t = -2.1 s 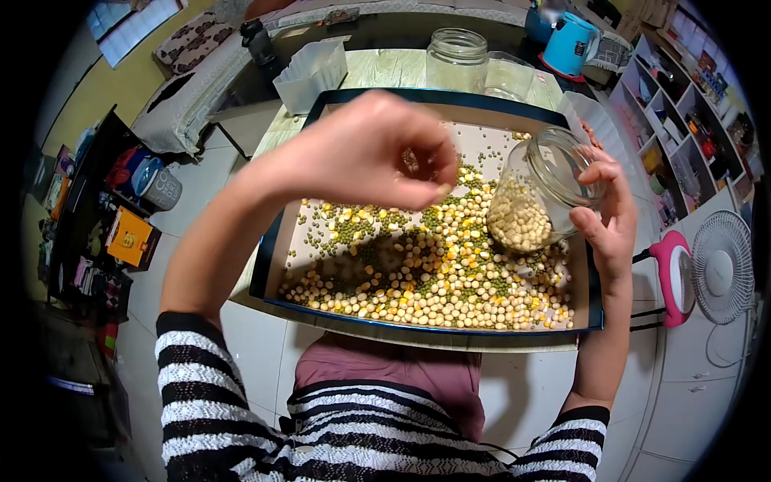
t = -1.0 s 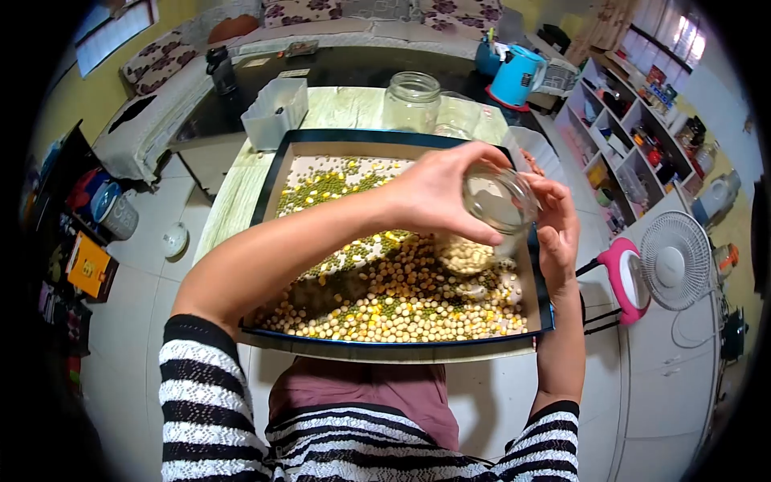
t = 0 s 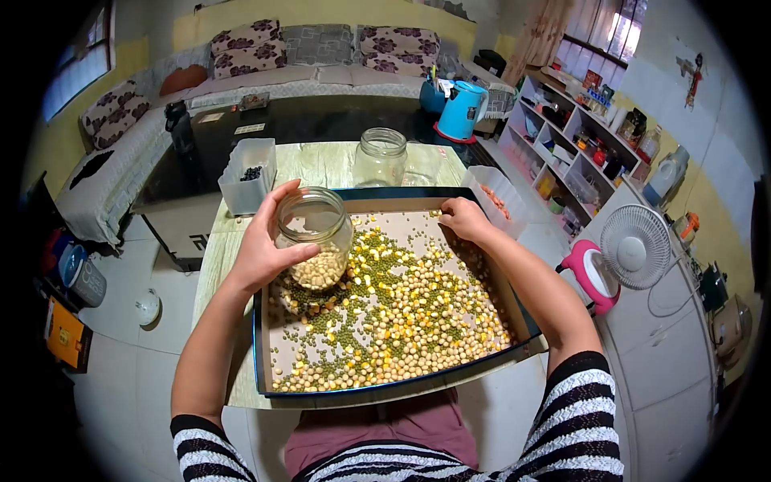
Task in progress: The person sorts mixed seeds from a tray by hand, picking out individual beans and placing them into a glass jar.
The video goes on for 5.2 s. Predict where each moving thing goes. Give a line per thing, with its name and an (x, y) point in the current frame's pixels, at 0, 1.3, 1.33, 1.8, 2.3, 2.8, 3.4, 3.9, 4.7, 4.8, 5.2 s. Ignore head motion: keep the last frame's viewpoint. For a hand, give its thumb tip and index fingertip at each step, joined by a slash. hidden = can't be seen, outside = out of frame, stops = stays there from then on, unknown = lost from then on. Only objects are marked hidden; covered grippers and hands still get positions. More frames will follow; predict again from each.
left hand: (319, 249)/(298, 182) (327, 249)/(321, 181) stops
right hand: (440, 220)/(443, 212) (354, 179)/(353, 174) (352, 183)/(350, 175) (364, 202)/(356, 196) (463, 216)/(462, 217) (446, 212)/(442, 209) (411, 179)/(414, 180) (404, 202)/(404, 195) (436, 238)/(436, 235) (437, 243)/(436, 240) (436, 248)/(435, 242)

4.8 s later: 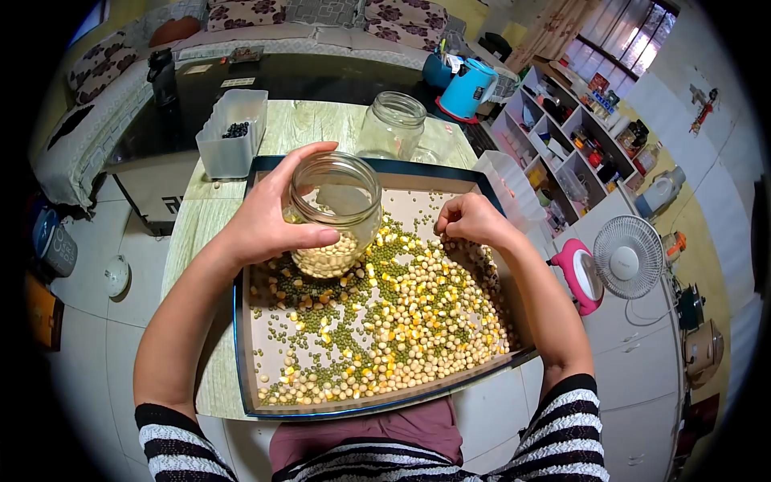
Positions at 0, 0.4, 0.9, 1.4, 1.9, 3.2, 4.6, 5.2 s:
right hand: (446, 230)/(444, 227) (444, 236)/(444, 229) (436, 200)/(433, 195) (379, 175)/(380, 157) (439, 242)/(435, 232) (357, 169)/(360, 153) (416, 275)/(415, 266) (426, 272)/(420, 263)

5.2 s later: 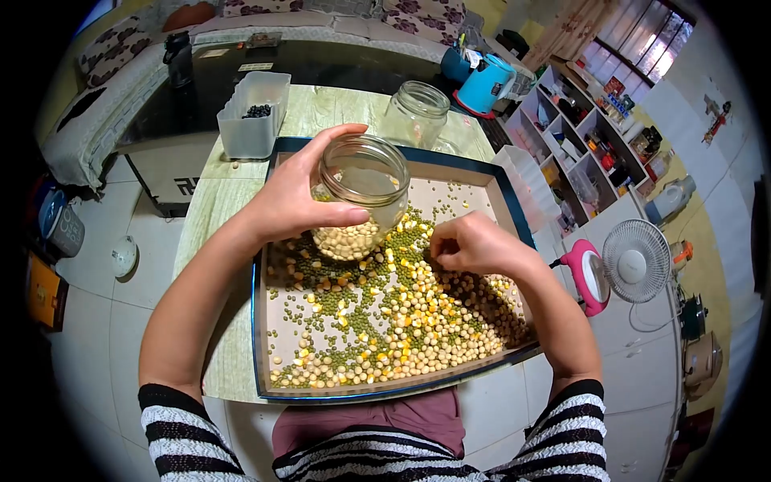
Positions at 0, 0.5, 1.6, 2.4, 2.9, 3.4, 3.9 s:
right hand: (444, 260)/(438, 251) (386, 154)/(380, 142) (447, 259)/(447, 252) (452, 214)/(451, 215) (405, 161)/(406, 147) (428, 273)/(421, 259) (431, 276)/(430, 267)

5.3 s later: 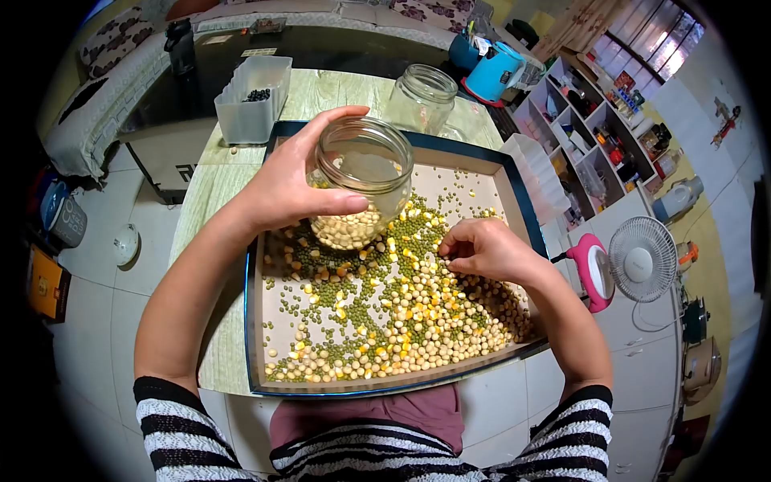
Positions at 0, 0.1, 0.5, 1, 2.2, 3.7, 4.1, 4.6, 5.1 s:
right hand: (451, 265)/(446, 250) (450, 265)/(445, 250) (453, 257)/(448, 247) (460, 200)/(461, 195) (430, 265)/(425, 256) (462, 239)/(457, 230) (466, 239)/(460, 231) (384, 135)/(379, 120) (477, 224)/(477, 215)

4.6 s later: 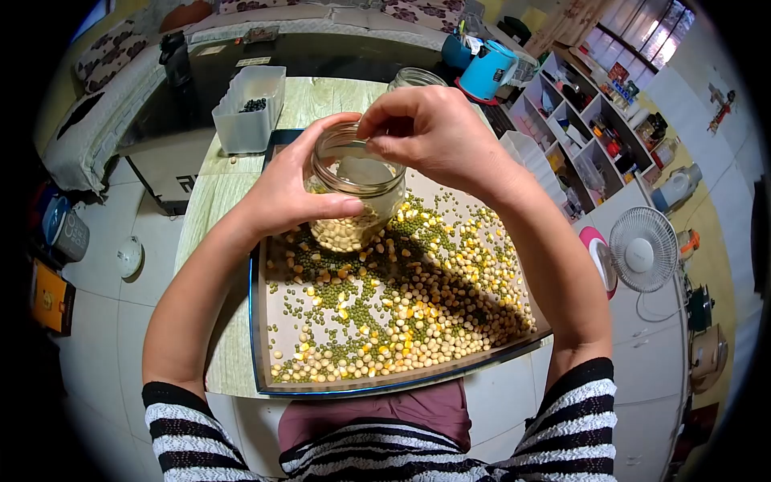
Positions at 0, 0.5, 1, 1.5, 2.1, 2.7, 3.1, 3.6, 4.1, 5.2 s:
right hand: (376, 139)/(371, 126) (473, 222)/(474, 213) (468, 226)/(466, 218) (467, 232)/(463, 225) (405, 140)/(404, 130) (468, 256)/(464, 242) (459, 260)/(455, 247) (463, 263)/(458, 252) (454, 263)/(452, 255) (459, 254)/(453, 239)

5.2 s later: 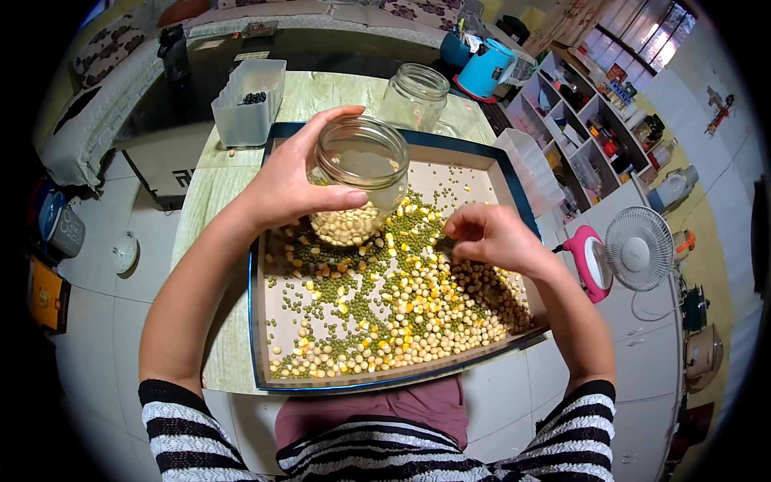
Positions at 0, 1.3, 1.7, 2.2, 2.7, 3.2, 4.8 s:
right hand: (459, 249)/(453, 235) (409, 141)/(411, 132) (426, 185)/(427, 177) (436, 272)/(431, 260) (432, 245)/(430, 237) (442, 183)/(443, 176) (420, 273)/(415, 262)

